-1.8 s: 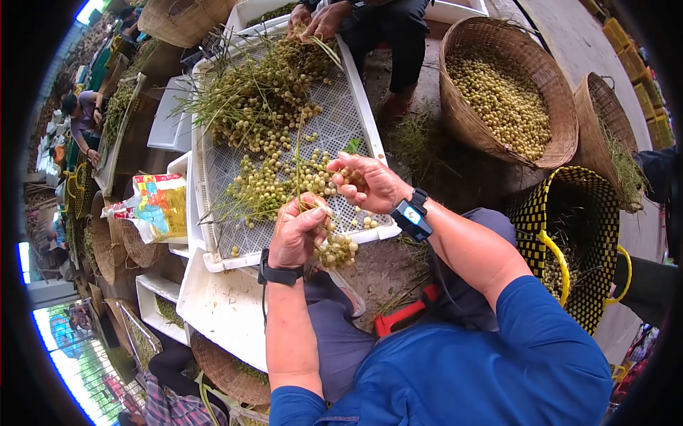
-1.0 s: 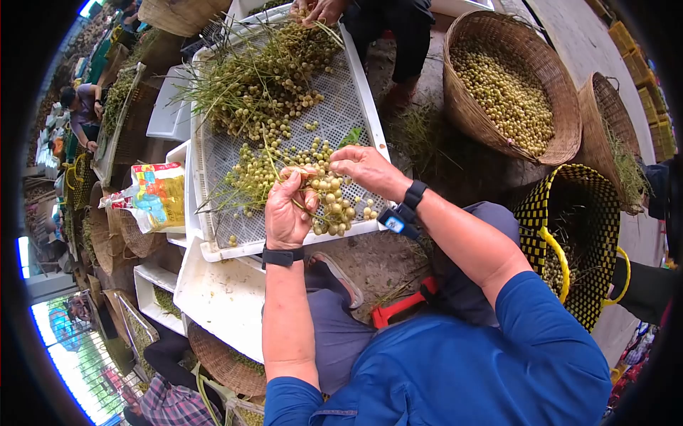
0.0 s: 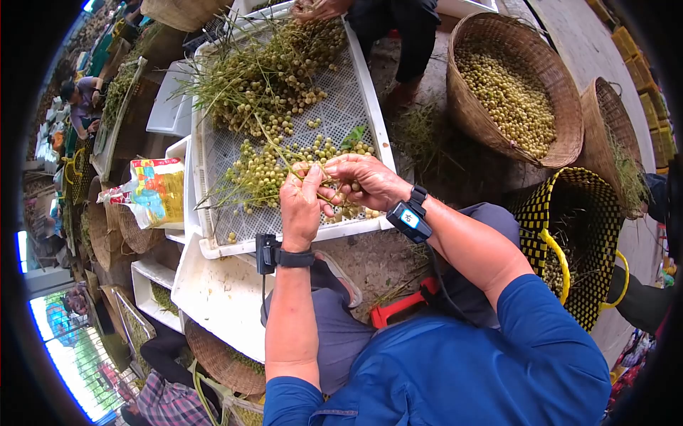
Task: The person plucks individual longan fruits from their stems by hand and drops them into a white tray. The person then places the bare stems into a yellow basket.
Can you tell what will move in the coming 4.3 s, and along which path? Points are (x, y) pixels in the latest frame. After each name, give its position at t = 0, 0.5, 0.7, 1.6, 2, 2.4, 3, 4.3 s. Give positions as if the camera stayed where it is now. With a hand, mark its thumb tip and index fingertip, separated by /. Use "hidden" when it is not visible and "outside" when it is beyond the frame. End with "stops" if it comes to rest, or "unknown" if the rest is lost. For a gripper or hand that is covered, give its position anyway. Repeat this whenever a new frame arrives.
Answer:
longan branch with fruit cluster: (312, 187) (322, 189) (312, 190) (286, 196) (318, 188) (339, 184) (317, 192) (308, 200)
left hand: (314, 166)/(321, 174) (323, 168)/(332, 189) (300, 163)/(315, 187) (260, 166)/(281, 184) (344, 181)/(344, 176) (352, 180)/(347, 171) (318, 164)/(332, 174) (304, 172)/(313, 184)
right hand: (332, 168)/(332, 167) (330, 176)/(331, 175) (332, 171)/(330, 170) (357, 141)/(332, 151) (360, 140)/(335, 148) (353, 150)/(332, 157) (360, 140)/(342, 148) (333, 158)/(331, 164)

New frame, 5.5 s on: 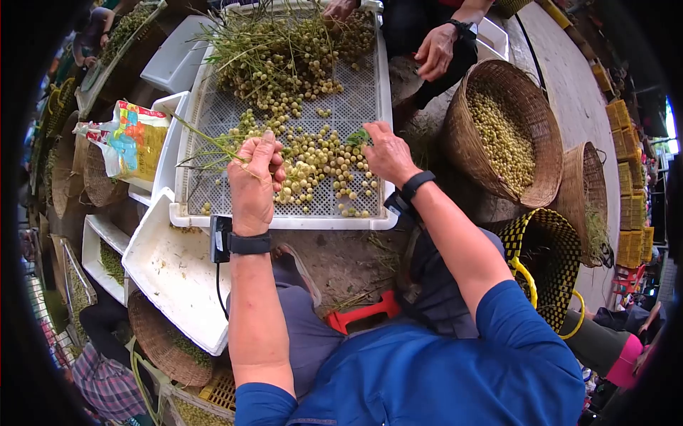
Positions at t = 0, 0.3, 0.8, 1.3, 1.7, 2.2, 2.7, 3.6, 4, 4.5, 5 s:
longan branch with fruit cluster: (261, 168) (257, 171) (285, 173) (288, 171) (282, 173) (274, 186) (267, 199) (319, 182) (312, 172) (311, 163) (296, 152)
small green leaf: (359, 137) (370, 150) (426, 166) hidden hidden hidden hidden hidden hidden hidden hidden
left hand: (267, 134)/(276, 149) (266, 134)/(271, 147) (277, 136)/(291, 148) (278, 133)/(292, 144) (286, 140)/(289, 149) (293, 166)/(305, 182) (261, 158)/(274, 172) (324, 160)/(326, 172) (309, 139)/(313, 151) (306, 139)/(310, 151) (282, 128)/(287, 138)
right hand: (369, 144)/(367, 134) (372, 155)/(373, 153) (417, 182)/(427, 151) (365, 204)/(365, 202) (345, 202)/(352, 203) (279, 249)/(268, 233) (358, 195)/(345, 178) (339, 183)/(331, 198) (343, 172)/(334, 175) (345, 162)/(343, 173) (356, 163)/(346, 168)

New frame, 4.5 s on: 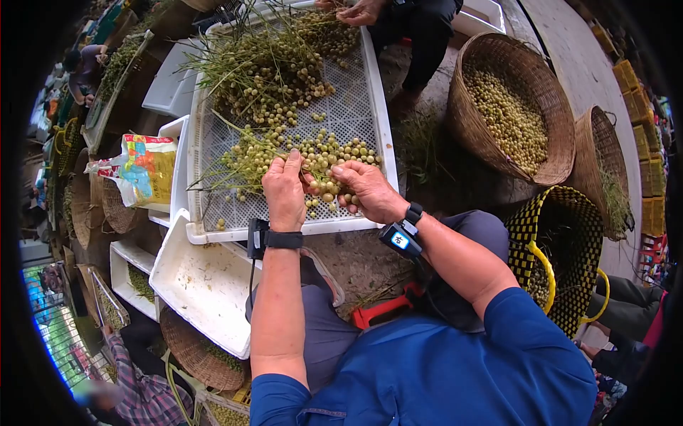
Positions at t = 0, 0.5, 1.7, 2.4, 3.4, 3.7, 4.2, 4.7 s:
longan branch with fruit cluster: (302, 174) (287, 165) (295, 175) (301, 175) (294, 169) (295, 169) (298, 168) (312, 172)
left hand: (294, 151)/(300, 162) (270, 145)/(277, 153) (283, 148)/(289, 157) (290, 150)/(295, 160) (285, 148)/(289, 158) (284, 149)/(289, 160) (289, 149)/(296, 160) (302, 154)/(310, 162)
right hand: (335, 168)/(336, 178) (348, 167)/(340, 172) (328, 188)/(339, 199) (344, 167)/(331, 175) (349, 165)/(352, 168) (347, 172)/(349, 152) (349, 161)/(346, 164) (336, 185)/(329, 168)

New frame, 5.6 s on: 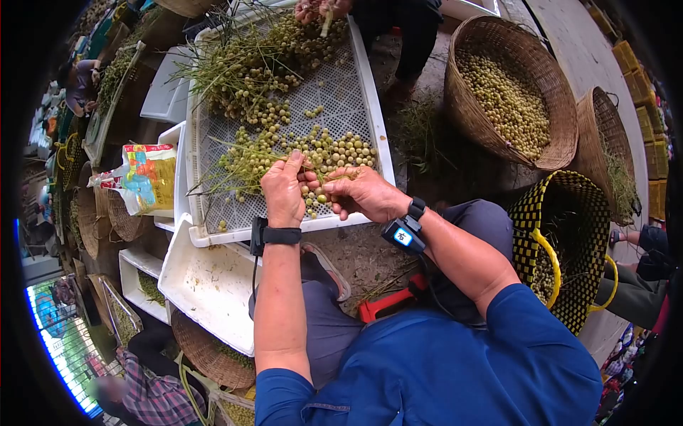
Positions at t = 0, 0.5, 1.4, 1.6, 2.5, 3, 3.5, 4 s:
left hand: (296, 152)/(303, 160) (294, 149)/(301, 158) (291, 154)/(299, 161) (283, 155)/(295, 163) (304, 161)/(314, 165) (299, 157)/(306, 164) (277, 156)/(288, 159) (292, 157)/(303, 158)
right hand: (327, 184)/(324, 189) (331, 180)/(329, 175) (326, 171)/(323, 157) (340, 173)/(336, 172) (329, 176)/(323, 185) (337, 180)/(337, 187) (344, 174)/(339, 175) (331, 182)/(330, 189)

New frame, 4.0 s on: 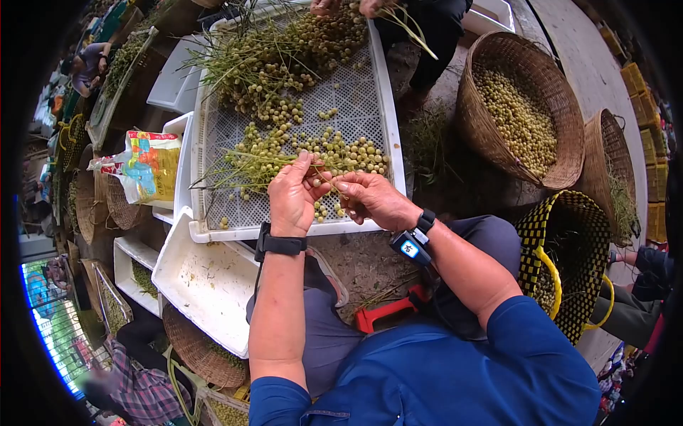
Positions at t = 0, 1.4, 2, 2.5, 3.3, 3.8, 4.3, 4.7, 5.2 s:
longan branch with fruit cluster: (315, 176) (259, 172) (339, 177) (324, 181) (332, 185) (334, 183) (326, 184) (320, 180) (310, 177)
left hand: (301, 154)/(312, 157) (240, 157)/(248, 153) (346, 191)/(348, 177) (332, 163)/(337, 171) (345, 175)/(346, 182) (347, 173)/(349, 177) (336, 168)/(339, 173) (329, 167)/(333, 170) (316, 163)/(324, 166)
right hand: (340, 182)/(338, 190) (333, 201)/(344, 198) (357, 175)/(355, 179) (371, 157)/(362, 162) (351, 175)/(350, 186) (363, 159)/(364, 165) (365, 158)/(353, 175) (364, 161)/(356, 172) (370, 159)/(369, 158)

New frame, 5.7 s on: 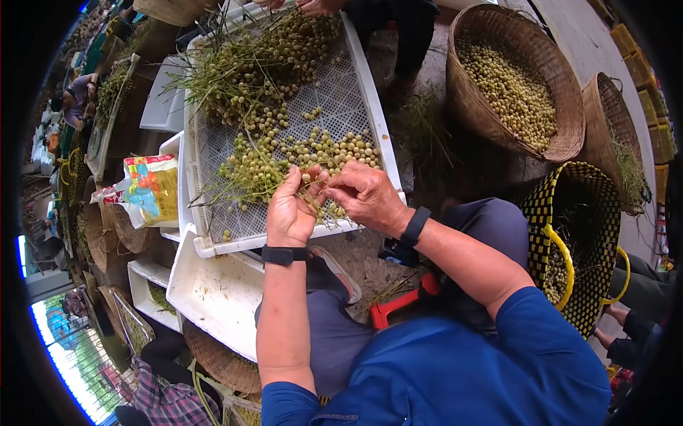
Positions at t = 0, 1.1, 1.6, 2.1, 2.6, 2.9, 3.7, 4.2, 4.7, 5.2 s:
longan branch with fruit cluster: (306, 190) (304, 192) (328, 199) (272, 193) (231, 192) (237, 185) (272, 181) (331, 180) (311, 189) (307, 187)
left hand: (292, 169)/(303, 168) (310, 174)/(320, 176) (334, 186)/(344, 189) (277, 177)/(283, 179) (233, 181)/(236, 170) (245, 173)/(254, 170) (287, 186)/(289, 184) (343, 190)/(344, 184) (334, 181)/(335, 181) (328, 178)/(326, 178)
right hand: (332, 193)/(333, 186) (389, 139)/(399, 142) (347, 196)/(352, 195) (335, 196)/(340, 198) (333, 167)/(337, 164) (361, 179)/(355, 183) (322, 171)/(329, 180) (340, 166)/(346, 179) (338, 182)/(334, 176) (338, 177)/(340, 176)

